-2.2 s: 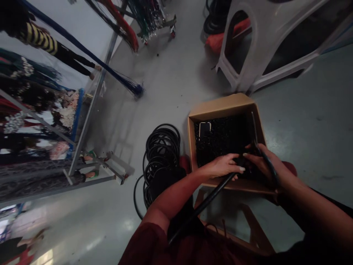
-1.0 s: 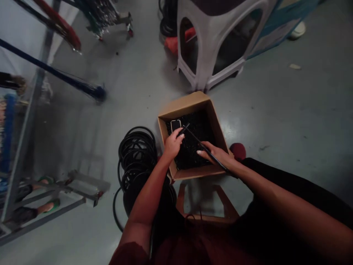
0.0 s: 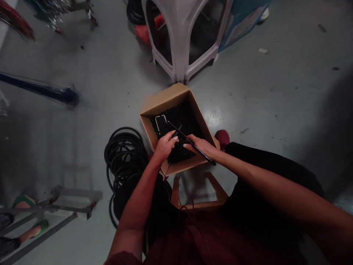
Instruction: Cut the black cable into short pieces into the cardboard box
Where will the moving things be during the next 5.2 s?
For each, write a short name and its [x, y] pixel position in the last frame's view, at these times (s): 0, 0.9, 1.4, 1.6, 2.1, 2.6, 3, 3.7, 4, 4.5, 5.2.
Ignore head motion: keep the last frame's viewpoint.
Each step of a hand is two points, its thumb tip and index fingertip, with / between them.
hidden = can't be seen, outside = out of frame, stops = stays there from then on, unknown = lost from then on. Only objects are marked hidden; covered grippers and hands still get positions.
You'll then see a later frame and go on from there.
large black scissors: [192, 144] [192, 144] [198, 130] [197, 131] [201, 126] [192, 140] [192, 141] [194, 141] [193, 141] [194, 144] [196, 130]
long black cable: [173, 136] [173, 138] [180, 141] [182, 147] [182, 143] [167, 127] [170, 130] [172, 133] [172, 133] [173, 137] [182, 144]
left hand: [176, 138]/[178, 131] [177, 140]/[179, 135] [185, 142]/[185, 136] [190, 146]/[190, 146] [187, 144]/[187, 136] [170, 129]/[169, 123] [173, 131]/[173, 125] [175, 134]/[176, 128] [176, 134]/[176, 129] [177, 136]/[177, 132] [185, 144]/[187, 138]
right hand: [185, 146]/[186, 143] [187, 146]/[190, 145] [187, 134]/[191, 133] [188, 138]/[190, 134] [192, 132]/[194, 128] [183, 145]/[185, 139] [183, 146]/[184, 140] [185, 144]/[186, 142] [187, 145]/[189, 144] [189, 147]/[190, 147] [190, 136]/[191, 135]

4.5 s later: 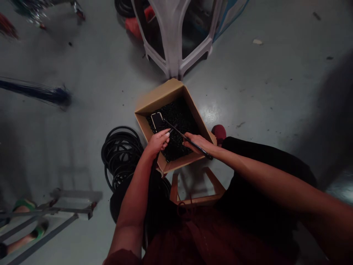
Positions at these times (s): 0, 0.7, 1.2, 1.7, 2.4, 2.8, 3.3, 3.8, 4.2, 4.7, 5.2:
large black scissors: [189, 140] [191, 126] [196, 120] [191, 125] [185, 136] [187, 138] [188, 137] [188, 137] [188, 137] [188, 137] [189, 131]
long black cable: [168, 134] [177, 141] [180, 148] [163, 126] [165, 128] [168, 130] stops
left hand: [171, 133]/[171, 129] [180, 141]/[182, 134] [186, 145]/[188, 138] [166, 128]/[165, 122] [168, 129]/[168, 123] [170, 132]/[171, 126] [170, 132]/[171, 127] [171, 132]/[173, 130] stops
right hand: [184, 144]/[185, 144] [184, 133]/[185, 132] [189, 130]/[190, 124] [182, 131]/[185, 129] [177, 143]/[180, 137] [178, 144]/[180, 137] [184, 142]/[183, 139] [186, 141]/[184, 139] [186, 141]/[185, 139] [186, 141]/[185, 138] [185, 137]/[186, 137]

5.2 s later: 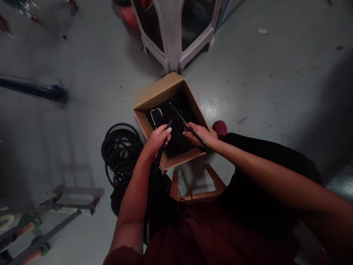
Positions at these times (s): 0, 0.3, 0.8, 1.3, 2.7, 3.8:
large black scissors: [189, 127] [193, 120] [194, 117] [193, 121] [186, 134] [187, 134]
long black cable: [167, 129] [177, 131] [179, 137] [181, 139] [162, 123] [166, 127]
left hand: [173, 129]/[174, 129] [179, 135]/[181, 125] [184, 139]/[187, 134] [186, 142]/[186, 140] [164, 125]/[167, 123] [170, 129]/[171, 132]
right hand: [185, 133]/[186, 133] [183, 124]/[186, 125] [186, 127]/[188, 121] [186, 130]/[187, 124] [177, 141]/[179, 136] [182, 139]/[184, 139]

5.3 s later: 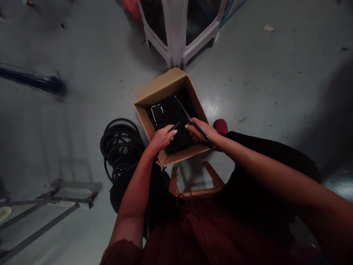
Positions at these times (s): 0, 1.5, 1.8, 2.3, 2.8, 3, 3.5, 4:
large black scissors: [192, 123] [190, 124] [188, 131] stops
long black cable: [173, 129] [164, 117] [165, 117] [166, 121] [168, 122] [167, 122] [167, 128] [167, 129]
left hand: [176, 131]/[178, 130] [165, 120]/[166, 114] [166, 120]/[168, 115] [169, 122]/[171, 119] [170, 124]/[172, 119] [170, 124]/[171, 118] [172, 130]/[171, 133] [170, 131]/[168, 137]
right hand: [186, 127]/[189, 128] [182, 129]/[185, 126] [179, 137]/[181, 134] [179, 137]/[181, 134] [183, 136]/[185, 135] [187, 136]/[185, 134] stops

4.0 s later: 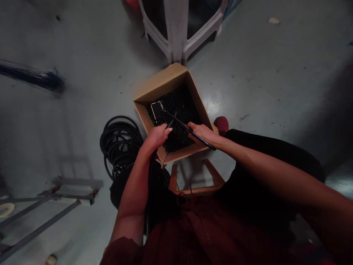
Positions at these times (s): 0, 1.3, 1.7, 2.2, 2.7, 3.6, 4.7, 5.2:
large black scissors: [190, 130] [205, 105] [202, 108] [189, 124] [189, 126] [191, 126] [191, 125] [189, 128]
long black cable: [168, 127] [182, 128] [181, 125] [166, 113] [167, 116] [167, 118] hidden [162, 115]
left hand: [170, 129]/[169, 135] [183, 133]/[185, 125] [180, 127]/[183, 125] [165, 117]/[167, 113] [168, 118]/[170, 116] [170, 121]/[172, 119] unknown
right hand: [189, 135]/[188, 133] [194, 115]/[197, 108] [191, 117]/[194, 111] [182, 130]/[185, 127] [181, 133]/[183, 127] [185, 131]/[187, 131] [184, 128]/[186, 130] [181, 131]/[182, 131]

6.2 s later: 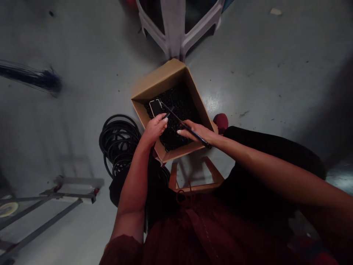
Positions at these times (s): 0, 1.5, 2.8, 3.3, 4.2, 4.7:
large black scissors: [186, 126] [190, 121] [189, 124] [192, 115] [197, 101] [196, 109]
long black cable: [166, 116] [167, 119] [161, 112] [168, 116] [175, 126] [169, 116]
left hand: [168, 119]/[170, 116] [169, 123]/[170, 128] [163, 117]/[166, 115] [171, 122]/[173, 114] [179, 132]/[183, 128] [171, 122]/[172, 118]
right hand: [178, 133]/[181, 128] [186, 126]/[188, 126] [182, 127]/[186, 130] [183, 119]/[187, 123] [188, 118]/[188, 106] [187, 118]/[189, 113]

